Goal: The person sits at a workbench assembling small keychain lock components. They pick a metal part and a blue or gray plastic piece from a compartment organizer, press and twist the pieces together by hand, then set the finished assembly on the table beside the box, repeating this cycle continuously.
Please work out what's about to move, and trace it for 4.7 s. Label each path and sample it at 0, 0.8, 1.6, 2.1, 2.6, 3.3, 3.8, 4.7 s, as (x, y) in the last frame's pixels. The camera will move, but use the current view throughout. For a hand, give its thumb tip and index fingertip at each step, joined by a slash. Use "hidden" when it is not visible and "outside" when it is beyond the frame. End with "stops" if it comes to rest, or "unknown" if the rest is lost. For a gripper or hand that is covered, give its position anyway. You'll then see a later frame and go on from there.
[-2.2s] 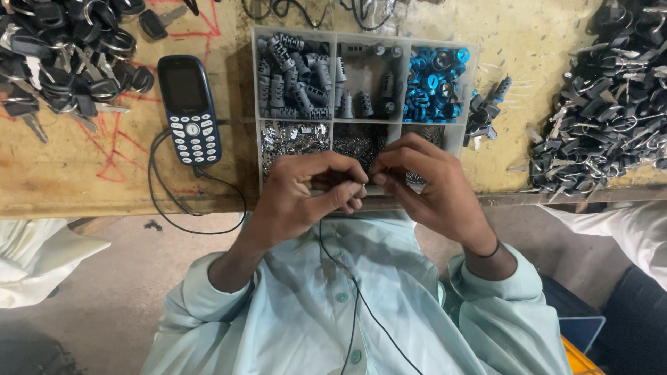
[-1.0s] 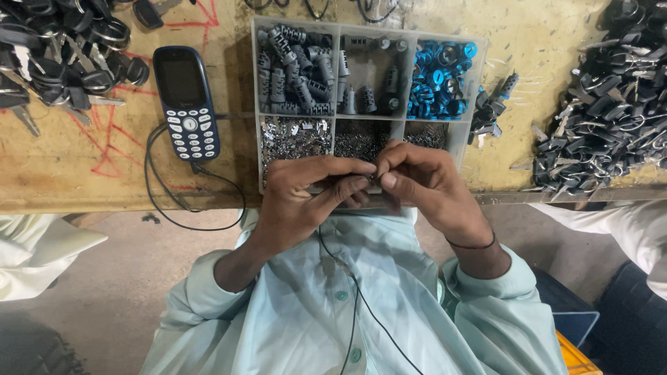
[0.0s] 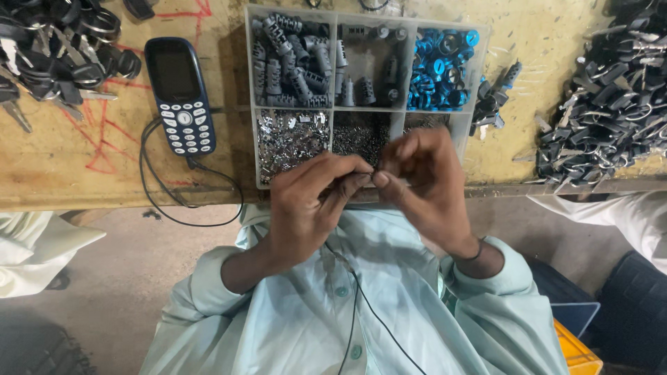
gray lock cylinder: (367, 92) (367, 92) (367, 92) (367, 92) (367, 92) (388, 170) (371, 178) (382, 178)
left hand: (364, 175)/(364, 164) (345, 166)/(343, 156) (374, 182)/(380, 174) (376, 194)/(378, 189) (360, 204)/(363, 198) (357, 191)/(363, 187) (367, 191)/(359, 188) (379, 195)/(387, 182)
right hand: (379, 176)/(391, 157) (441, 151)/(441, 144) (390, 185)/(403, 180) (387, 191)/(396, 184) (383, 171)/(384, 155) (387, 185)/(380, 159) (397, 184)/(380, 173) (475, 107)/(474, 93)

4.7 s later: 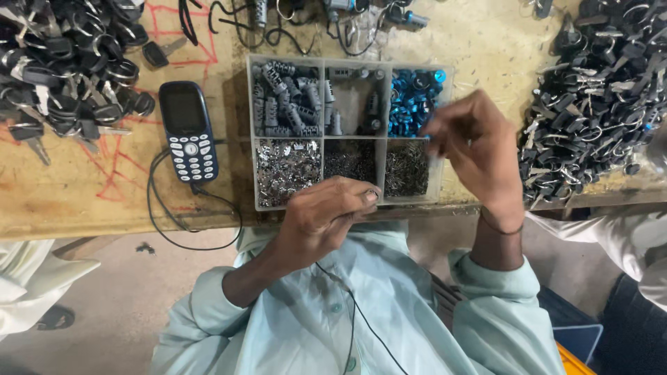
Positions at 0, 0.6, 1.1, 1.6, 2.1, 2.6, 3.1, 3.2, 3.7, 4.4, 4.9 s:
bunch of black keys with lock cylinders: (463, 128) (463, 128) (463, 128) (471, 141) (520, 162) (489, 209) (452, 215) (453, 210) (487, 142) stops
gray lock cylinder: (369, 196) (379, 198) (378, 211) (377, 195) (382, 209) hidden hidden hidden hidden hidden hidden
blue lock cap: (425, 133) (386, 200) (394, 210) (392, 193) (399, 209) hidden hidden hidden hidden hidden hidden
left hand: (366, 209)/(372, 197) (369, 219)/(378, 209) (379, 214)/(397, 196) (392, 208)/(392, 183) (395, 216)/(402, 198) (390, 229)/(409, 206) (398, 247)/(406, 233) (406, 239)/(411, 222) (342, 186)/(343, 172) (308, 192)/(302, 185) (319, 198)/(321, 186)
right hand: (444, 132)/(442, 120) (397, 204)/(390, 190) (454, 181)/(455, 166) (486, 161)/(493, 145) (561, 152)/(554, 146) (440, 223)/(428, 192) (431, 243)/(400, 206) (426, 233)/(406, 196) (560, 153)/(598, 119) (365, 186)/(366, 175) (367, 184)/(366, 189)

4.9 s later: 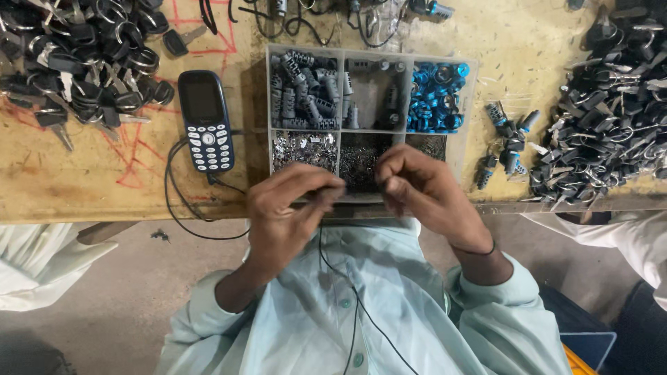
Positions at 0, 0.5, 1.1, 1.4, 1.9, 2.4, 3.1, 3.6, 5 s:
left hand: (336, 192)/(337, 180) (373, 199)/(376, 188) (385, 219)/(383, 204) (369, 220)/(370, 210) (364, 202)/(364, 194) (386, 217)/(389, 210) (379, 219)/(381, 208) (355, 214)/(361, 209) (370, 215)/(360, 211)
right hand: (385, 180)/(383, 185) (393, 192)/(383, 196) (397, 211)/(406, 201) (413, 190)/(420, 181) (428, 172)/(433, 166) (402, 221)/(411, 210) (397, 222)/(401, 205) (385, 180)/(386, 169) (396, 206)/(381, 194)

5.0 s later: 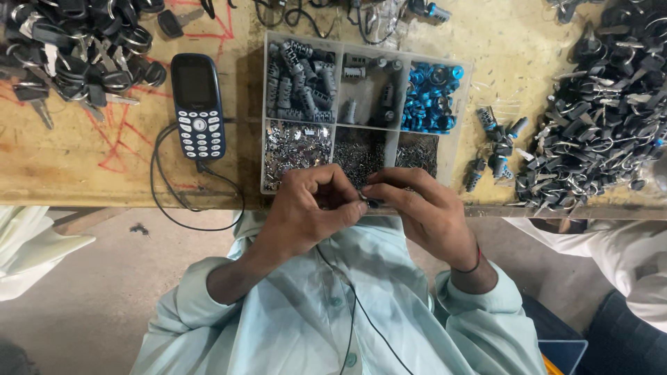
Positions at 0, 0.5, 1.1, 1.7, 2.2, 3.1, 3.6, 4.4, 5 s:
bunch of black keys with lock cylinders: (495, 145) (495, 145) (495, 145) (495, 145) (495, 145) (507, 146) (502, 210) (442, 220) hidden
gray lock cylinder: (366, 198) (369, 187) (360, 206) (373, 191) (385, 205) (390, 198) (418, 210) hidden hidden
blue lock cap: hidden hidden hidden (415, 175) (391, 209) (397, 199) (426, 211) hidden hidden
left hand: (362, 208)/(353, 204) (364, 192)/(362, 181) (353, 206)/(356, 195) (361, 202)/(371, 193) (375, 216)/(374, 214) (385, 201)/(404, 184) (413, 217)/(430, 196) (400, 251)/(409, 202) (348, 190)/(362, 178)
right hand: (388, 200)/(374, 187) (386, 200)/(375, 178) (443, 139)/(434, 136) (420, 184)/(422, 166) (404, 215)/(398, 203) (513, 129)/(521, 129) (482, 202)/(489, 199) (434, 258)/(417, 218) (401, 160)/(390, 140)

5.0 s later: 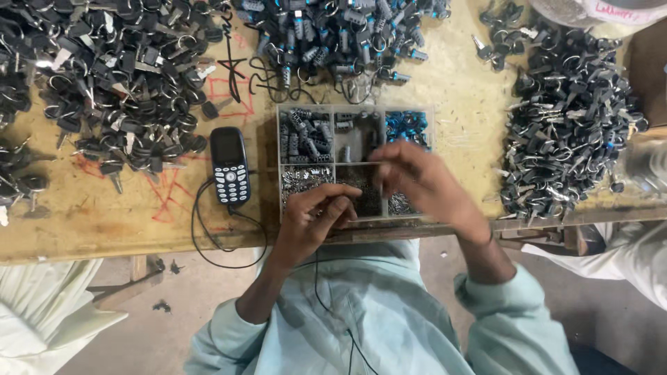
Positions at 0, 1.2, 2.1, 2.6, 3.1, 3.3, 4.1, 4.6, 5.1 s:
left hand: (348, 200)/(358, 191) (326, 201)/(326, 192) (329, 191)/(327, 182) (355, 210)/(355, 202) (375, 221)/(373, 211) (371, 215)/(370, 206) (360, 201)/(364, 192) (358, 198)/(361, 192) (349, 194)/(354, 191)
right hand: (384, 172)/(374, 160) (361, 202)/(368, 195) (382, 191)/(381, 179) (385, 191)/(388, 180) (384, 198)/(391, 186) (387, 197)/(393, 185) (380, 193)/(366, 194) (368, 190)/(363, 179) (368, 191)/(365, 178)

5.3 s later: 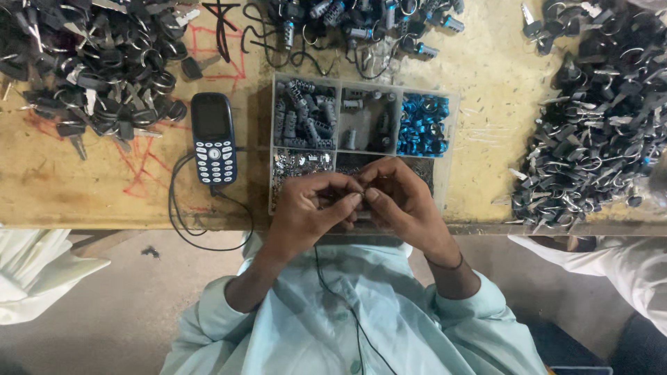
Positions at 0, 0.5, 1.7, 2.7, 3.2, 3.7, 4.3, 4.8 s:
left hand: (354, 198)/(359, 190) (354, 195)/(356, 189) (358, 197)/(364, 184) (360, 205)/(373, 193) (360, 198)/(363, 193) (365, 204)/(365, 198) (372, 216)/(375, 213) (374, 217)/(376, 215)
right hand: (370, 192)/(368, 180) (374, 191)/(373, 184) (374, 199)/(379, 191) (379, 211)/(378, 204) (410, 194)/(412, 180) (421, 185)/(421, 174) (384, 225)/(389, 219) (385, 226)/(390, 220)

